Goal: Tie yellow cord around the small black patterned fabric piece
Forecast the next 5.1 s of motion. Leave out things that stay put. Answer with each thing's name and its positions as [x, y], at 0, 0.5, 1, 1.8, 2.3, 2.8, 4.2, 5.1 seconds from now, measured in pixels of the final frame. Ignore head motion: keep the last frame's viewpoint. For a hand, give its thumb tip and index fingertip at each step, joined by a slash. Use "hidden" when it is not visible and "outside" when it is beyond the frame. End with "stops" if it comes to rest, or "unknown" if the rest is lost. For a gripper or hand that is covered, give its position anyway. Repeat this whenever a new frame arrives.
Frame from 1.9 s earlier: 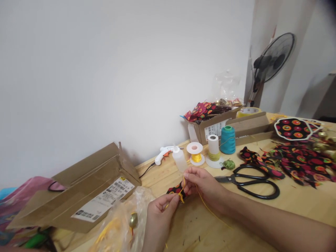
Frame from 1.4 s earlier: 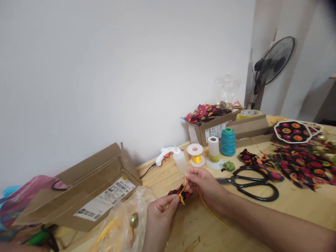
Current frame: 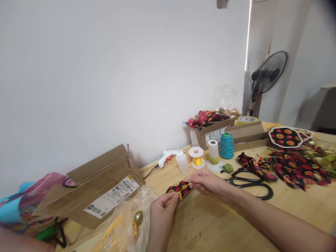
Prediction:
yellow cord: [181, 192] [181, 195] [183, 193] [186, 187] [183, 200] [184, 200] [182, 198] [185, 199]
left hand: [180, 193]/[181, 193] [183, 196]/[186, 195] [185, 195]/[186, 202] [181, 194]/[182, 195] [185, 199]/[186, 198] [187, 198]/[186, 199] [182, 196]/[181, 200] [185, 197]/[178, 187]
right hand: [187, 179]/[192, 188] [187, 201]/[176, 202] [185, 198]/[180, 197] [187, 176]/[184, 175] [184, 197]/[184, 197] [184, 193]/[186, 196] [187, 198]/[185, 200] [187, 195]/[186, 195]

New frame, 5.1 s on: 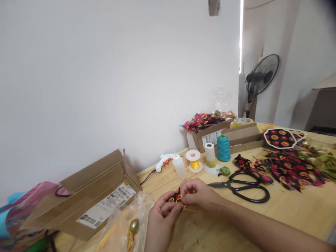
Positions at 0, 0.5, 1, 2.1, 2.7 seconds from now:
yellow cord: [182, 205] [180, 203] [181, 197] [181, 193] [182, 193]
left hand: [181, 203]/[176, 192] [180, 203]/[177, 195] [183, 205]/[183, 203] [178, 200]/[179, 200] [183, 202]/[181, 199]
right hand: [184, 200]/[182, 200] [183, 207]/[182, 201] [183, 187]/[184, 192] [185, 175]/[186, 181] [182, 179]/[185, 184]

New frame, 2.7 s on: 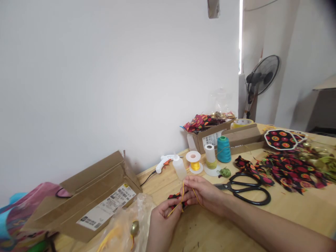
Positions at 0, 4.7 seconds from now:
yellow cord: [183, 195] [190, 192]

